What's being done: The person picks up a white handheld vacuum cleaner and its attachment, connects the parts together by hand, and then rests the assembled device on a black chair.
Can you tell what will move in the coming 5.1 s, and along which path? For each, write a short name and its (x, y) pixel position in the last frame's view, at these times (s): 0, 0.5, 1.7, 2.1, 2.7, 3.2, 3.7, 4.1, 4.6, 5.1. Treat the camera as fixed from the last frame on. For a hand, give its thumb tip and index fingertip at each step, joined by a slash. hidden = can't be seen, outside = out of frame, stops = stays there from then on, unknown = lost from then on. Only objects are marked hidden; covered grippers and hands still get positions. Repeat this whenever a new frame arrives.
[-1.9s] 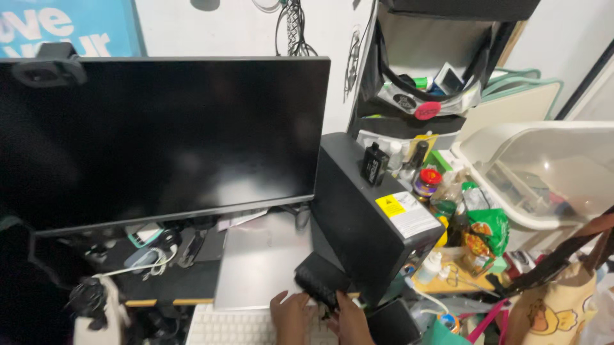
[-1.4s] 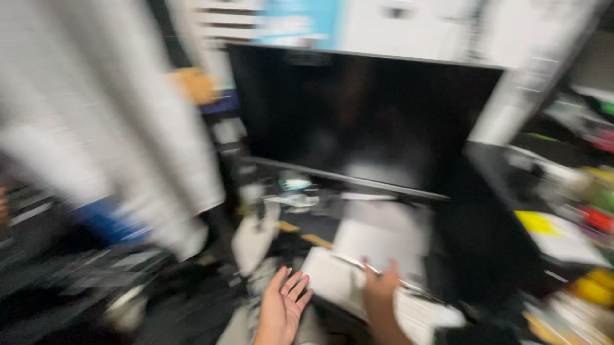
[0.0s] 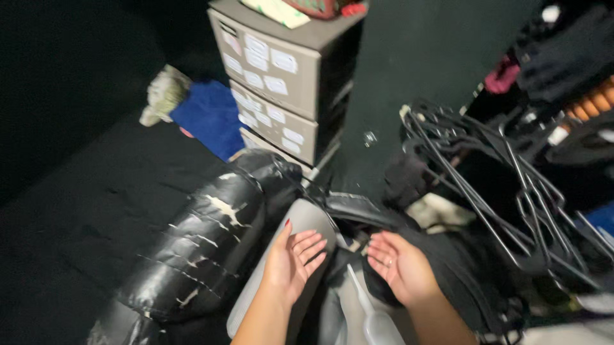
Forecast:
white handheld vacuum cleaner: (384, 333) (384, 333) outside outside outside outside outside outside outside outside
white crevice nozzle with brush: (358, 287) hidden (352, 285) (350, 283) (358, 284) (369, 257) (363, 266) (366, 285) (369, 293) (384, 318)
left hand: (288, 223)/(314, 232) (266, 233)/(266, 232) (338, 304)/(338, 297) (319, 331)/(317, 320) (335, 329)/(334, 325) (374, 271)/(379, 274) (386, 269)/(370, 286) (387, 296)/(371, 307) (383, 300)/(379, 304) (399, 341)/(398, 334)
right hand: (388, 237)/(376, 240) (325, 231)/(323, 238) outside outside outside outside outside outside outside outside

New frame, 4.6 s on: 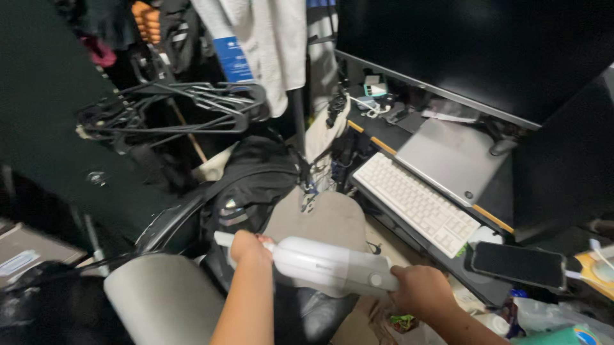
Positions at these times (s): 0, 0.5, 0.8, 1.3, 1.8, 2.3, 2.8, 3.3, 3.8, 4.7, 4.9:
white handheld vacuum cleaner: (341, 269) (412, 266) (408, 310) (405, 319) (398, 332) (396, 294) (401, 295) (395, 295) stops
white crevice nozzle with brush: (235, 241) (269, 241) (294, 244) (302, 215) stops
bunch of small white sticks: hidden (344, 215) (352, 253) (369, 244) (386, 278) (396, 259) (410, 274) (403, 276) stops
left hand: (249, 234)/(250, 238) (284, 236)/(281, 235) (293, 243)/(299, 249) (380, 302)/(377, 322) (407, 310)/(399, 305) (406, 296)/(394, 277) (409, 305)/(400, 280) (404, 304)/(393, 280) stops
right hand: (393, 295)/(394, 279) (451, 299)/(455, 284) (442, 327)/(446, 320) outside (409, 342)/(407, 342) (407, 301)/(403, 298) (424, 281)/(416, 267) (403, 284)/(399, 275) (399, 280)/(395, 274) stops

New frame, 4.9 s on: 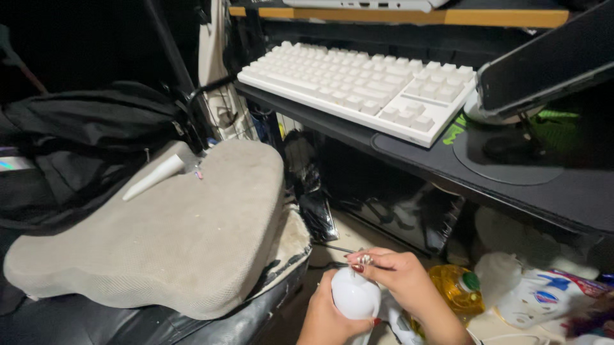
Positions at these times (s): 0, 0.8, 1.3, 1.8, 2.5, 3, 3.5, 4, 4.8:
white handheld vacuum cleaner: (356, 298) (361, 303) (376, 315) (356, 309) (360, 306) (359, 308) (342, 306) (327, 303) (363, 308)
bunch of small white sticks: (365, 260) (392, 254) (405, 258) (419, 321) hidden hidden hidden hidden hidden
left hand: (376, 319)/(349, 275) (379, 325)/(352, 279) (387, 338)/(364, 282) (364, 337)/(347, 285) (368, 334)/(350, 284) (365, 337)/(348, 285) (353, 332)/(338, 282) (342, 323)/(330, 278) (371, 329)/(360, 276)
right hand: (361, 270)/(353, 263) (398, 247)/(386, 246) (414, 249)/(400, 249) (420, 327)/(417, 329) outside outside outside/(461, 335) (445, 337)/outside outside

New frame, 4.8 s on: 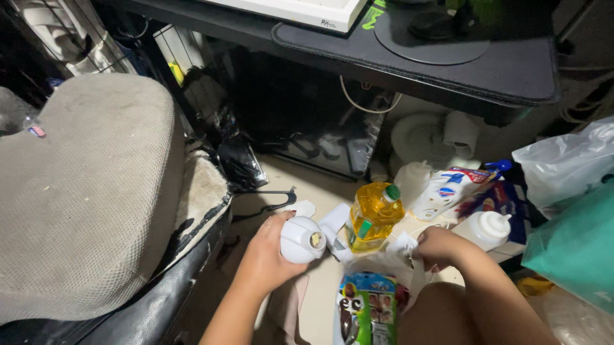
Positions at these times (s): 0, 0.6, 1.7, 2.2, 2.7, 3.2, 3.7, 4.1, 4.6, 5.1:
white handheld vacuum cleaner: (299, 242) (296, 241) (299, 234) (308, 232) (303, 214) (319, 186) (298, 200) (285, 203) (288, 206) (329, 187)
white plastic trash bag with green snack wrapper: (374, 302) (354, 309) (310, 313) (317, 318) (316, 308) (294, 297) (293, 301) (292, 303) (292, 300) (296, 293)
left hand: (309, 259)/(291, 212) (316, 258)/(282, 215) (266, 321)/(236, 327) (287, 338)/outside (258, 287)/(254, 285) (251, 279)/(253, 277) (252, 285)/(254, 279) (249, 291)/(249, 279) (253, 277)/(259, 274) (260, 275)/(260, 271)
right hand: (415, 255)/(422, 259) (370, 229)/(384, 236) (302, 205)/(280, 217) (310, 204)/(294, 214) (307, 197)/(301, 192) (290, 228)/(330, 179) (276, 239)/(300, 201) (262, 246)/(285, 199) (271, 248)/(290, 198) (319, 194)/(330, 170)

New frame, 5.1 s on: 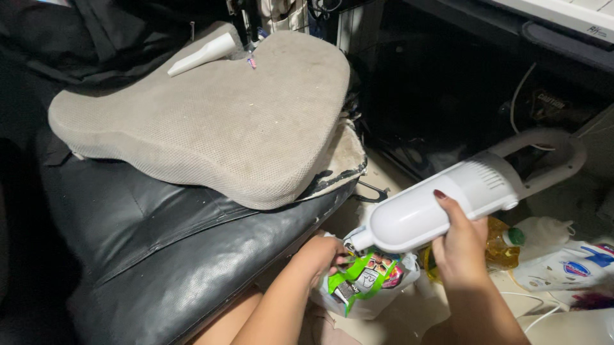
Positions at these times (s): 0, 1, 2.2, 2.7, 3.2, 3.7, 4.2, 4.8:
white handheld vacuum cleaner: (453, 197) (434, 205) (418, 224) (392, 230) (388, 232) (388, 224) (394, 224) (402, 221)
white plastic trash bag with green snack wrapper: (366, 281) (378, 276) (389, 314) (382, 315) (403, 316) stops
left hand: (342, 248)/(343, 246) (359, 243)/(349, 238) (383, 287)/(370, 272) (378, 297)/(363, 281) (403, 268)/(403, 253) (401, 279)/(386, 264) (385, 274)/(385, 262) (381, 274)/(385, 264)
right hand: (441, 199)/(460, 182) (461, 186)/(427, 184) (435, 202)/(409, 201) (406, 207)/(382, 210) (409, 213)/(384, 214) (408, 206)/(388, 205) (413, 205)/(397, 206) (418, 201)/(404, 203)

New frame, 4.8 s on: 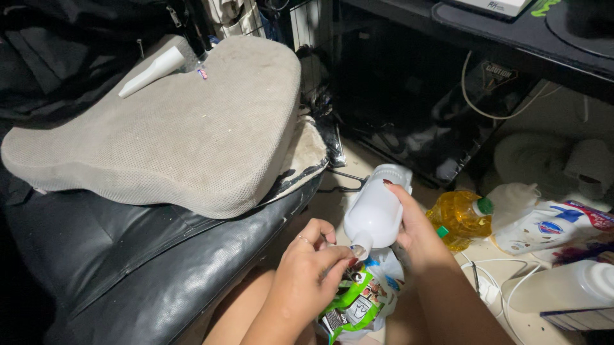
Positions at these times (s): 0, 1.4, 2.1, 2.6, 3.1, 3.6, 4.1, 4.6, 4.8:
white handheld vacuum cleaner: (378, 207) (404, 202) (393, 207) (392, 203) (385, 210) (385, 215) (380, 215) (385, 213) (387, 214)
left hand: (350, 263)/(352, 253) (344, 291)/(342, 290) (341, 274)/(333, 263) (328, 278)/(321, 248) (325, 296)/(327, 270) (352, 274)/(340, 266) (368, 279)/(359, 254) (365, 269)/(359, 255) (363, 267)/(359, 254)
right hand: (389, 185)/(377, 189) (404, 185)/(404, 186) (399, 182)/(393, 185) (404, 175)/(377, 185) (393, 183)/(381, 188) (391, 188)/(384, 194) (388, 188)/(380, 196) (394, 188)/(389, 192) (395, 187)/(390, 192)

